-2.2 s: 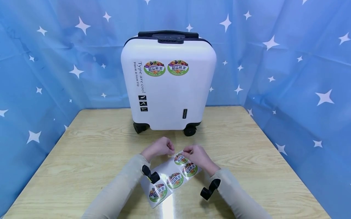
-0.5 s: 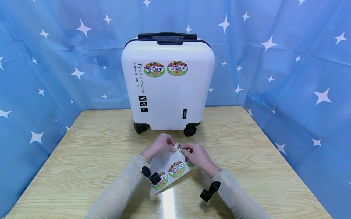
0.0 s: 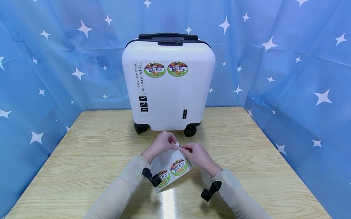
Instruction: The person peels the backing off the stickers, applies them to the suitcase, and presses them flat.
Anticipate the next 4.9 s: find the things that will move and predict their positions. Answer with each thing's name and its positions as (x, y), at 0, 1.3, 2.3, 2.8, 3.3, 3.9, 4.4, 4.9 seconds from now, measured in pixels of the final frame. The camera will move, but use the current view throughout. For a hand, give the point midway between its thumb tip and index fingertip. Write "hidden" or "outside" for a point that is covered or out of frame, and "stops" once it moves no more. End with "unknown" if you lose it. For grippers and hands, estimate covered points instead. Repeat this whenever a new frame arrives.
white sticker backing sheet: (171, 164) (168, 160) (165, 161) (164, 163) (165, 168) stops
oval fruit sticker: (180, 148) (183, 146) (188, 143) (191, 139) (187, 138) (182, 135) (179, 136) (178, 132)
oval fruit sticker: (163, 179) (154, 174) (152, 177) (148, 175) (146, 179) stops
left hand: (182, 146) (179, 146) (175, 149) (175, 151) (179, 143) (183, 134) (182, 132) (178, 132)
right hand: (184, 150) (191, 147) (199, 142) (203, 139) (200, 138) (192, 136) (184, 138) (184, 137)

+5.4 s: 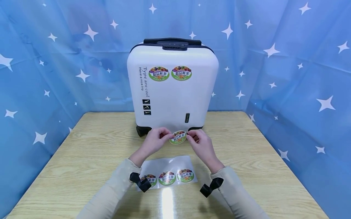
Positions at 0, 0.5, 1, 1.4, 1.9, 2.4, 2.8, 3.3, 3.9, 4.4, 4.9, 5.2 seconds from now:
oval fruit sticker: (178, 137) (174, 139) (172, 134) (168, 128) (166, 120) (163, 113) (162, 108) (161, 100) (160, 93) stops
left hand: (176, 137) (172, 137) (169, 133) (165, 126) (163, 119) (160, 111) (160, 106) (159, 96) (158, 89) (157, 87) (157, 87) (154, 89)
right hand: (191, 136) (187, 137) (184, 134) (180, 129) (177, 124) (175, 114) (174, 108) (173, 100) (172, 92) (171, 90) (171, 91) (173, 95)

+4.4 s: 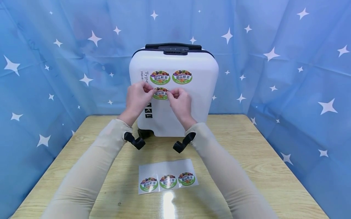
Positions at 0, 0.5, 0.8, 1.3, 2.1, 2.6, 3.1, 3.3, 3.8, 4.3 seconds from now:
left hand: (158, 90) (158, 91) (155, 92) (155, 96) (159, 97) (159, 104) (161, 99) (162, 98) (161, 104) (157, 100)
right hand: (172, 93) (172, 94) (174, 98) (174, 100) (169, 100) (169, 105) (168, 98) (168, 99) (168, 105) (171, 100)

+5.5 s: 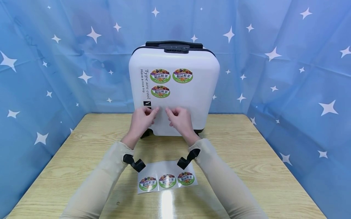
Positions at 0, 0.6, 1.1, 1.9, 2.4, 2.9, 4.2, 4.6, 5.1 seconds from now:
white sticker backing sheet: (167, 174) (167, 174) (167, 174) (167, 174) (167, 174) (167, 174) (167, 172) (169, 170) (174, 166)
oval fruit sticker: (148, 184) (148, 184) (148, 184) (148, 184) (148, 184) (148, 184) (151, 179) (153, 176) (158, 171)
left hand: (161, 112) (160, 119) (156, 131) (154, 154) (150, 166) (145, 176) (150, 169) (152, 164) (157, 160)
right hand: (171, 113) (172, 120) (171, 130) (171, 149) (168, 165) (165, 175) (161, 180) (161, 175) (162, 168)

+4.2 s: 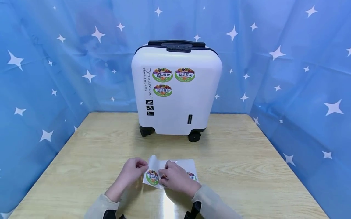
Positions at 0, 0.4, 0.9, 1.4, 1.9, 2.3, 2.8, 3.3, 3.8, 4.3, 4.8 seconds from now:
white sticker backing sheet: (169, 170) (171, 169) (175, 164) (180, 161) (178, 157) (180, 156) (181, 153) (179, 153) (175, 157) (174, 162) (174, 165)
oval fruit sticker: (152, 177) (154, 175) (159, 170) (163, 167) (165, 162) (167, 161) (167, 161) (168, 161) (170, 162) (173, 160) (174, 153)
left hand: (152, 167) (153, 163) (158, 159) (165, 156) (168, 155) (169, 156) (169, 156) (165, 156) (160, 158) (158, 160) (156, 163)
right hand: (163, 179) (163, 173) (163, 167) (166, 163) (168, 162) (169, 163) (172, 163) (175, 162) (179, 162) (182, 158) (185, 155)

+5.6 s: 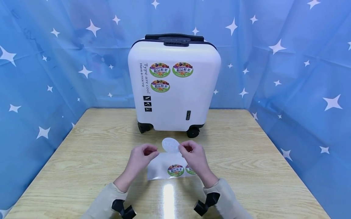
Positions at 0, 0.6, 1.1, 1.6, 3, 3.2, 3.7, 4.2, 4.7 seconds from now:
oval fruit sticker: (171, 145) (169, 141) (170, 140) (171, 140) (170, 132) (171, 131) (173, 131) (176, 130) (178, 126)
left hand: (162, 152) (167, 147) (172, 147) (171, 146) (171, 139) (172, 139) (170, 132) (172, 129) (174, 126)
right hand: (184, 147) (182, 143) (179, 142) (177, 140) (184, 133) (185, 133) (187, 133) (189, 130) (191, 126)

